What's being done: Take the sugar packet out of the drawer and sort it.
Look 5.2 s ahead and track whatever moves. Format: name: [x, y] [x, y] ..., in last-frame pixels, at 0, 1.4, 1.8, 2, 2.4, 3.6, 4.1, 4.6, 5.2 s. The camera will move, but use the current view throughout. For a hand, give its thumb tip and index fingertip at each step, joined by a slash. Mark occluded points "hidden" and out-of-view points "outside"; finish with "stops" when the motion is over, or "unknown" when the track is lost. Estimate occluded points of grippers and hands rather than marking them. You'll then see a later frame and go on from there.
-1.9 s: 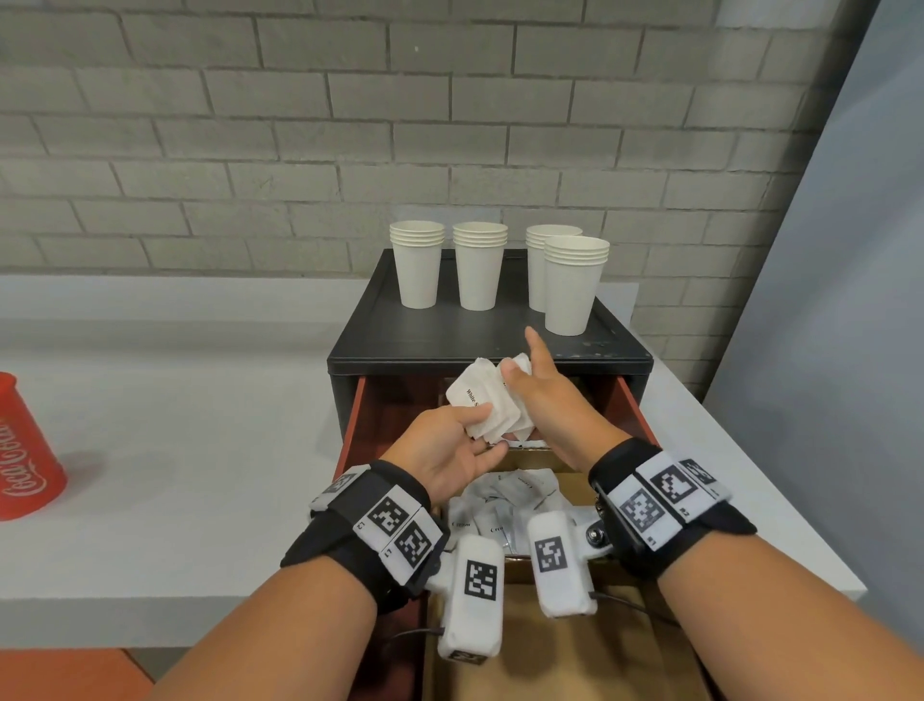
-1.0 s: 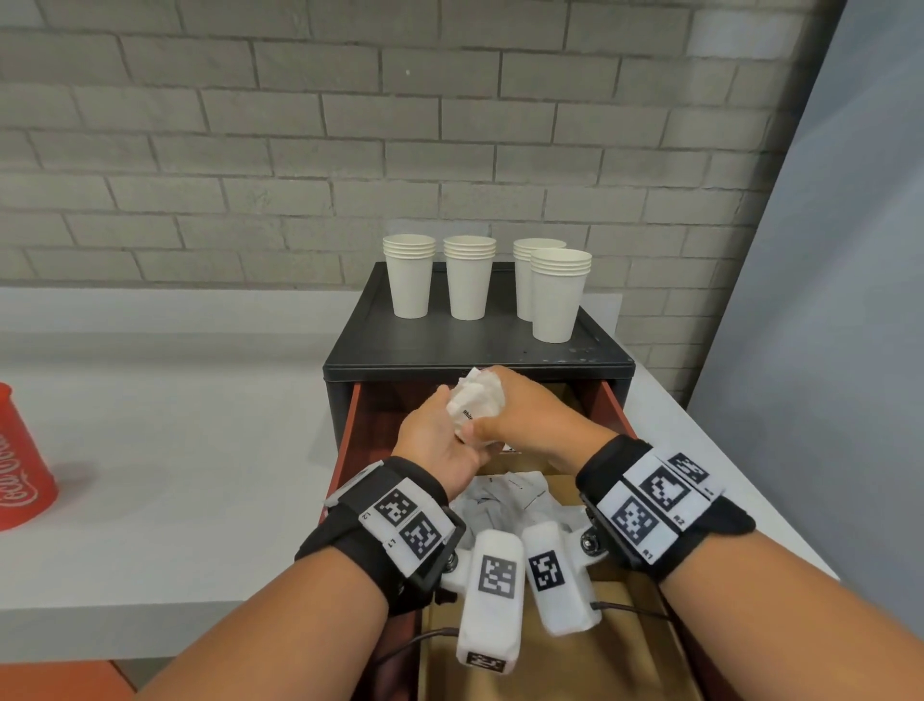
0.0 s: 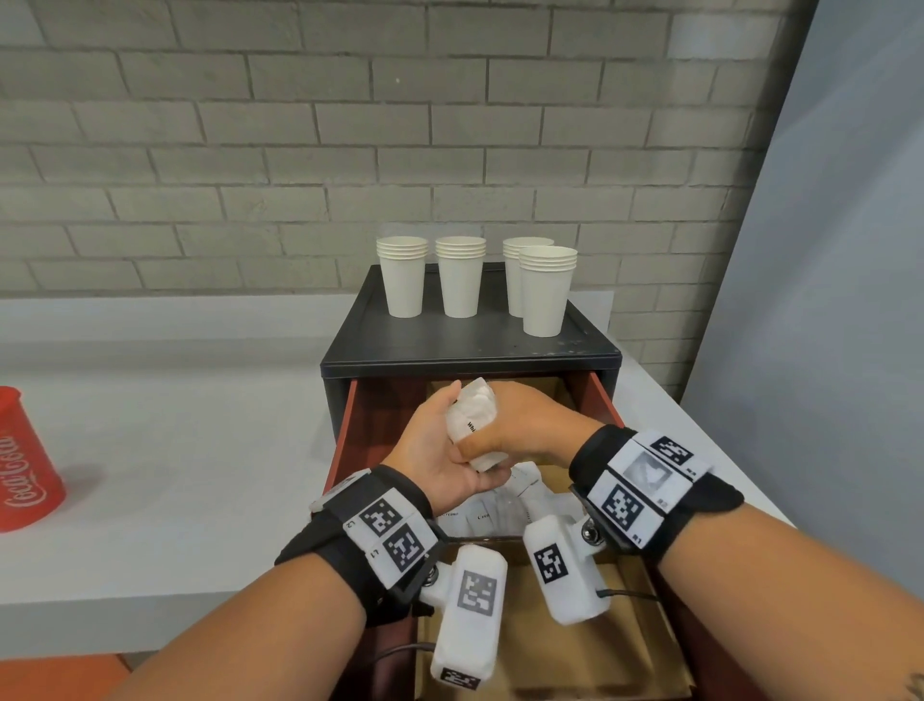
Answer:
stack of white sugar packets: [472, 416] [457, 606] [469, 606] [471, 605] [465, 604] [466, 617] stops
bunch of small white sachets: hidden [486, 424] [486, 424] [486, 424] [486, 424] [486, 424] [486, 424] [486, 424] [454, 435]
left hand: [466, 387]/[500, 401] [448, 494]/[442, 509] [441, 491]/[437, 510] [448, 488]/[444, 499] [456, 485]/[444, 501] [454, 484]/[432, 495] [446, 486]/[436, 497] [452, 426]/[444, 431] [433, 440]/[412, 425]
right hand: [448, 458]/[453, 421] [474, 629]/[488, 599] [468, 618]/[458, 519] [528, 585]/[543, 573] [520, 610]/[518, 606] [536, 583]/[524, 581] [523, 596]/[532, 602] [488, 429]/[490, 428] [466, 451]/[459, 434]

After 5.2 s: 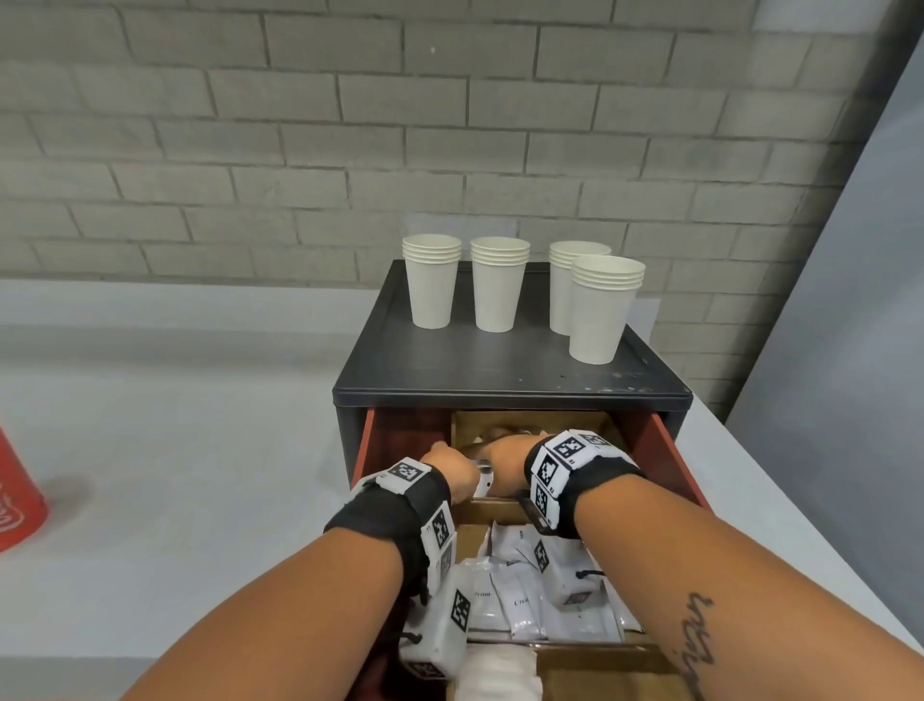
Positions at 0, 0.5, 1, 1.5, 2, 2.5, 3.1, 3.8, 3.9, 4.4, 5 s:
bunch of small white sachets: [484, 476] [481, 482] [536, 486] [554, 461] [519, 465] [509, 450] [499, 449] [503, 449] [501, 452] [492, 447] [505, 453]
right hand: [496, 492]/[487, 467] [487, 498]/[483, 478] [545, 506]/[553, 493] [547, 462]/[550, 448] [495, 456]/[497, 423] [480, 468]/[490, 403] [550, 429]/[549, 425] [544, 439]/[542, 424] [533, 466]/[529, 432] [562, 464]/[545, 429] [509, 455]/[515, 438]

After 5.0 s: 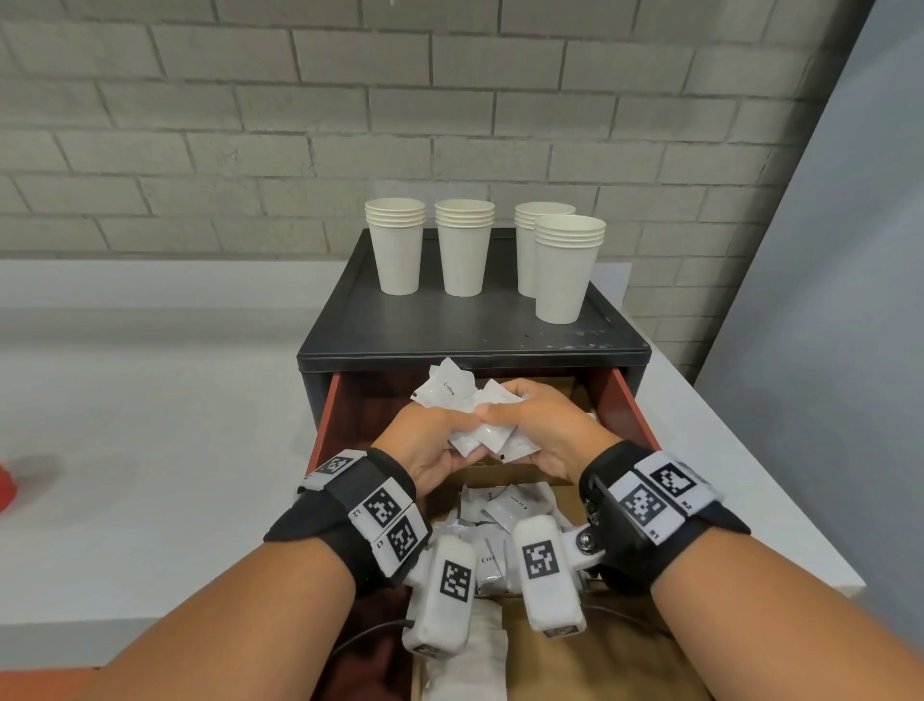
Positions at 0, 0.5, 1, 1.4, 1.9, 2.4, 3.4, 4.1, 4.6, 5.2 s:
bunch of small white sachets: [468, 409] [462, 413] [461, 411] [463, 411] [465, 385] [468, 392] [482, 405] [482, 399] [470, 408] [496, 401]
left hand: [482, 424]/[470, 391] [475, 426]/[458, 394] [472, 426]/[460, 391] [458, 392]/[449, 385] [468, 381]/[471, 373] [474, 385]/[461, 376] [478, 396]/[490, 403] [479, 392]/[480, 385] [474, 387]/[481, 389] [487, 406]/[500, 386]
right hand: [474, 412]/[480, 397] [506, 423]/[491, 386] [480, 427]/[479, 415] [494, 413]/[482, 399] [499, 394]/[495, 362] [470, 388]/[479, 367] [502, 372]/[510, 377] [482, 391]/[481, 360] [475, 413]/[468, 394] [486, 371]/[486, 369]

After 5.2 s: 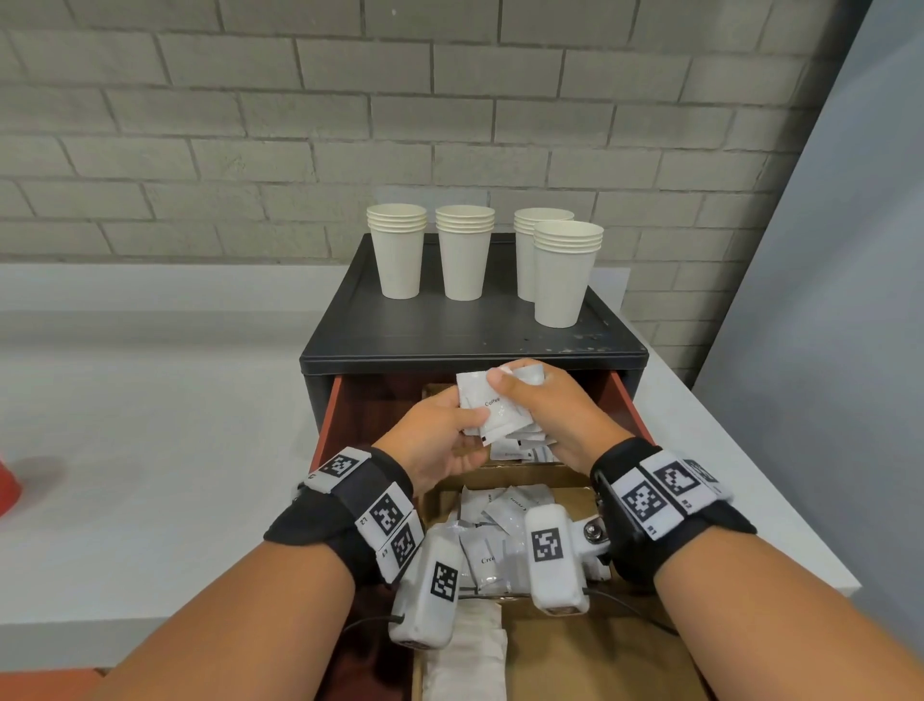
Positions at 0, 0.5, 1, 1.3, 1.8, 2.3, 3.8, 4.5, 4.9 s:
bunch of small white sachets: [495, 403] [490, 408] [478, 413] [474, 428] [467, 431] [452, 421] [450, 420] [455, 415] [445, 412]
left hand: [486, 408]/[499, 389] [485, 403]/[506, 397] [480, 401]/[496, 404] [490, 418]/[498, 412] [480, 435]/[496, 433] [460, 418]/[445, 407] [447, 409]/[439, 402] [477, 403]/[469, 400] [464, 409]/[443, 402]
right hand: [486, 374]/[486, 372] [475, 380]/[477, 366] [446, 414]/[465, 362] [468, 478]/[464, 400] [469, 465]/[465, 401] [555, 438]/[538, 414] [506, 390]/[482, 374] [474, 404]/[475, 415] [510, 429]/[505, 426]

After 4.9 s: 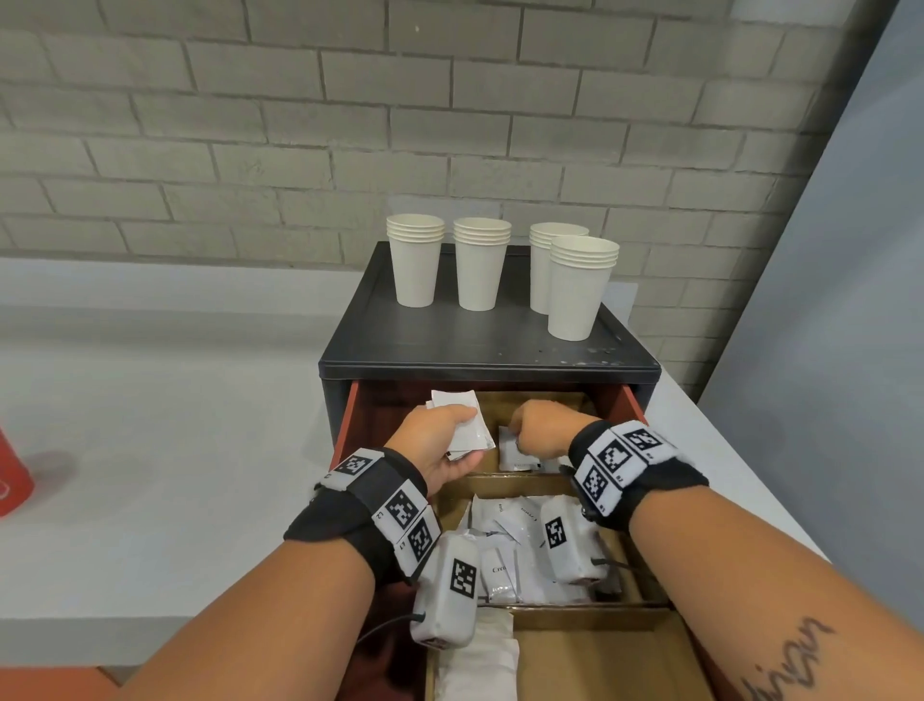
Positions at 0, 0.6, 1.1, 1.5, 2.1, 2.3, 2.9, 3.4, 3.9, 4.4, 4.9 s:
left hand: [479, 418]/[457, 411] [477, 425]/[455, 409] [491, 388]/[474, 398] [482, 413]/[457, 397] [464, 420]/[442, 408] [483, 413]/[472, 411] [500, 391]/[487, 401] [466, 384]/[479, 413] [430, 392]/[433, 418] stops
right hand: [522, 440]/[516, 436] [504, 453]/[507, 447] [473, 442]/[462, 400] [533, 424]/[525, 420] [503, 426]/[499, 420] [487, 427]/[478, 416] [469, 433]/[451, 399] [458, 428]/[451, 409] [437, 453]/[442, 437] [449, 442]/[479, 423] [455, 452]/[471, 442]

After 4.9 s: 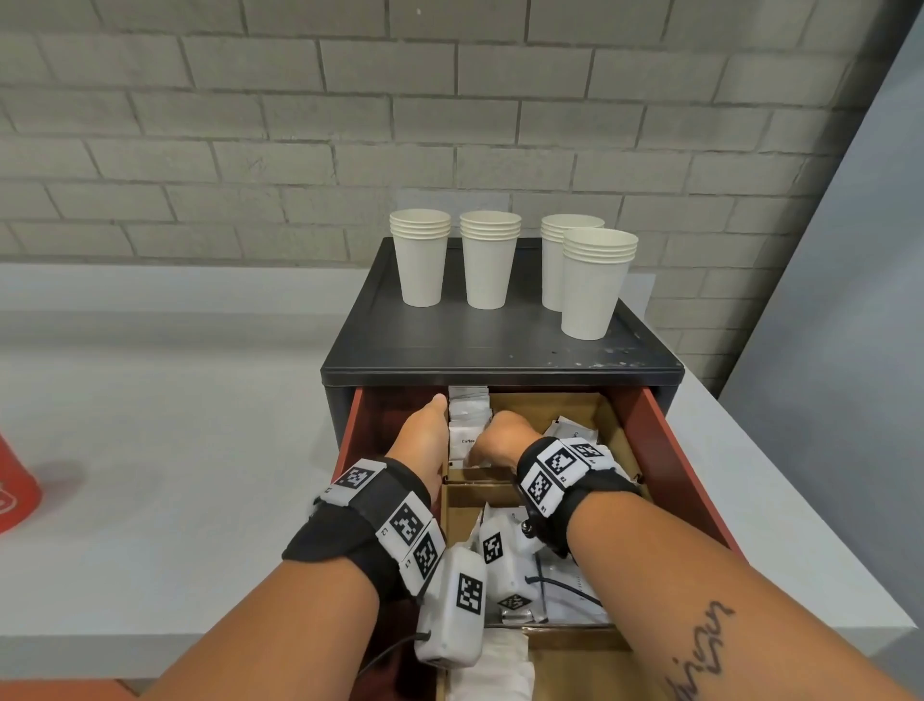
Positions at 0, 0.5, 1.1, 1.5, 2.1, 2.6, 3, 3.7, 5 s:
small handful of white sachets: [575, 432] [575, 432] [575, 432] [567, 439] [555, 450] [546, 459] [497, 439] [459, 421] [433, 414]
left hand: [439, 397]/[435, 425] [441, 395]/[432, 428] [446, 401]/[445, 424] [450, 403]/[453, 421] [451, 406]/[449, 421] [464, 407]/[471, 408] [505, 433]/[513, 421] [454, 418]/[445, 399] [428, 412]/[416, 399]
right hand: [465, 458]/[482, 446] [456, 441]/[472, 451] [468, 458]/[484, 450] [529, 478]/[541, 441] [546, 473]/[556, 456] [536, 444]/[536, 431] [500, 454]/[467, 399] [540, 465]/[544, 454] [476, 466]/[488, 434]

